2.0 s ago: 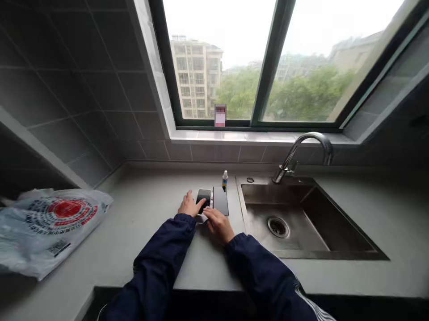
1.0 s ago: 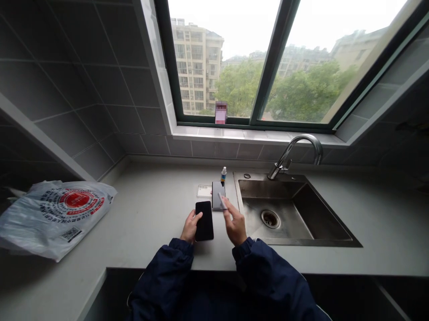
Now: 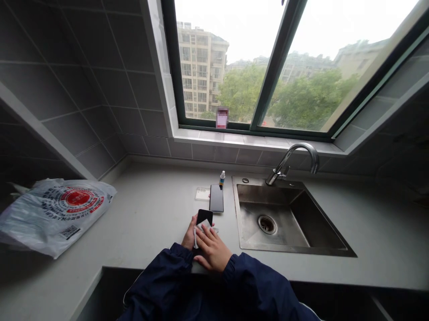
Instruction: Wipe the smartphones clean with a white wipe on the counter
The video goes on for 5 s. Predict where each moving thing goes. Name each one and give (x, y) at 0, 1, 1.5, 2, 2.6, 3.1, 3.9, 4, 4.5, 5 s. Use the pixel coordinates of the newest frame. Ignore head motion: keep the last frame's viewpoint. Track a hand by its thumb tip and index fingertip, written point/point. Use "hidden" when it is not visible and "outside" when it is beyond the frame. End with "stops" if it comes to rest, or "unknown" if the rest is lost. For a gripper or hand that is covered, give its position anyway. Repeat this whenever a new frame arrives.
lilac smartphone: (203, 229) (205, 236) (206, 240) stops
white wipe: (203, 229) (207, 240) (209, 239) (206, 242) (203, 233) (206, 237) (207, 236) stops
right hand: (196, 259)/(193, 233) (205, 262)/(201, 242) (208, 258)/(204, 240) (203, 269)/(200, 246) (198, 263)/(195, 237) (202, 259)/(198, 240) (202, 258)/(199, 238) unknown

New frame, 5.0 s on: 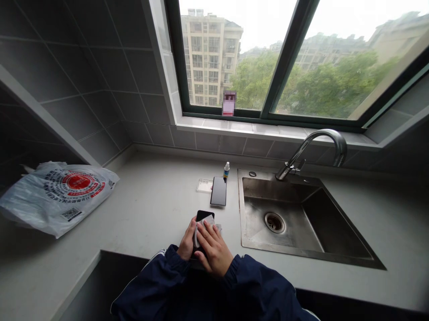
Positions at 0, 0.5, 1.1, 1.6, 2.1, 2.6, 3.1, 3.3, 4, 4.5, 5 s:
white wipe: (206, 226) (207, 226) (204, 228) (209, 223) (204, 224) (206, 223) (205, 226) (206, 221) (200, 235) (202, 222) (207, 219)
right hand: (198, 253)/(196, 231) (199, 250)/(195, 231) (198, 253)/(192, 235) (208, 240)/(205, 223) (203, 242)/(199, 223) (201, 244)/(199, 222) (199, 250)/(197, 226) (199, 243)/(199, 220) (194, 263)/(192, 236) (196, 243)/(194, 222) (200, 238)/(197, 219)

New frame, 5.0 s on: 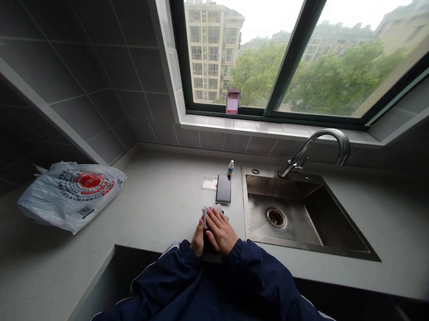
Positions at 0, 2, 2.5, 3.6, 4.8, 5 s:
white wipe: (214, 216) (208, 218) (210, 235) (210, 214) (209, 222) (208, 217)
right hand: (208, 234)/(205, 216) (205, 242)/(205, 218) (204, 262)/(203, 235) (204, 234)/(205, 213) (203, 247)/(203, 223) (204, 239)/(205, 217)

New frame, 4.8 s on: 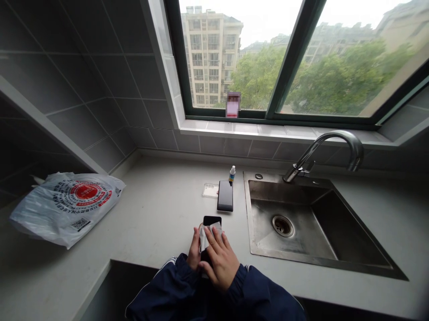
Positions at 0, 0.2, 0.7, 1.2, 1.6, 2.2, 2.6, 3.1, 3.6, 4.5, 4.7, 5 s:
white wipe: (209, 235) (209, 230) (210, 235) (211, 224) (209, 233) (204, 252) (205, 240) (206, 235) (208, 233) (209, 221) (208, 230) (210, 226)
left hand: (198, 228)/(213, 224) (197, 228)/(210, 221) (198, 225)/(209, 218) (200, 227)/(211, 219) (198, 227)/(211, 222) (191, 224)/(211, 223) (191, 225)/(206, 220) (192, 226)/(205, 220) (195, 226)/(212, 222) (194, 227)/(205, 218) (193, 226)/(206, 219) (195, 227)/(208, 220)
right hand: (203, 263)/(202, 236) (204, 255)/(205, 230) (210, 257)/(207, 235) (207, 246)/(205, 225) (203, 261)/(201, 249) (204, 277)/(196, 255) (204, 265)/(200, 241) (204, 260)/(202, 235) (208, 261)/(201, 235) (206, 239)/(205, 219) (210, 249)/(207, 228) (208, 247)/(204, 226)

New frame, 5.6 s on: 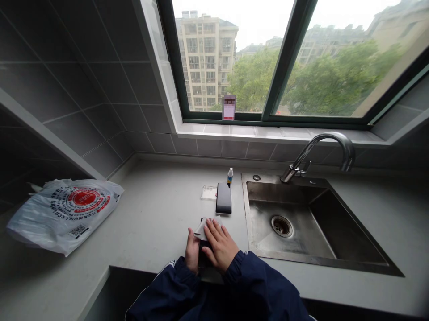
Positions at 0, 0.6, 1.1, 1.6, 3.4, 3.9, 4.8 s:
white wipe: (206, 228) (207, 249) (212, 247) (223, 273) (214, 251) (212, 229) (213, 226)
left hand: (192, 229)/(207, 221) (201, 232)/(217, 229) (207, 237)/(208, 224) (198, 228)/(212, 221) (195, 231)/(219, 236) (197, 230)/(211, 222) (197, 231)/(211, 221)
right hand: (205, 252)/(203, 228) (203, 282)/(199, 250) (219, 267)/(213, 243) (224, 248)/(216, 247) (200, 291)/(201, 254) (207, 258)/(209, 229) (207, 253)/(212, 225)

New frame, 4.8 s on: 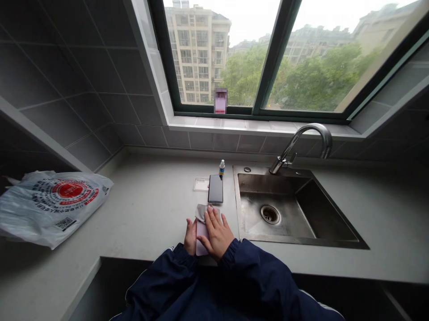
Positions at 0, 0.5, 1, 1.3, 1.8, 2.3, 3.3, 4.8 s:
lilac smartphone: (204, 233) (205, 233) (202, 221) (201, 212) (202, 214) (205, 219) (204, 219) (198, 188)
white wipe: (205, 214) (206, 218) (202, 212) (201, 215) (199, 221) (203, 212) (203, 213) (213, 217)
left hand: (190, 219)/(203, 210) (189, 218)/(205, 210) (187, 208)/(203, 201) (186, 202)/(207, 201) (187, 204)/(205, 201) (193, 206)/(206, 201) (196, 206)/(209, 202) (201, 189)/(196, 181)
right hand: (200, 239)/(205, 213) (204, 243)/(206, 218) (200, 233)/(203, 211) (188, 233)/(190, 212) (196, 237)/(193, 221) (205, 226)/(202, 211) (206, 225)/(202, 212) (220, 214)/(216, 214)

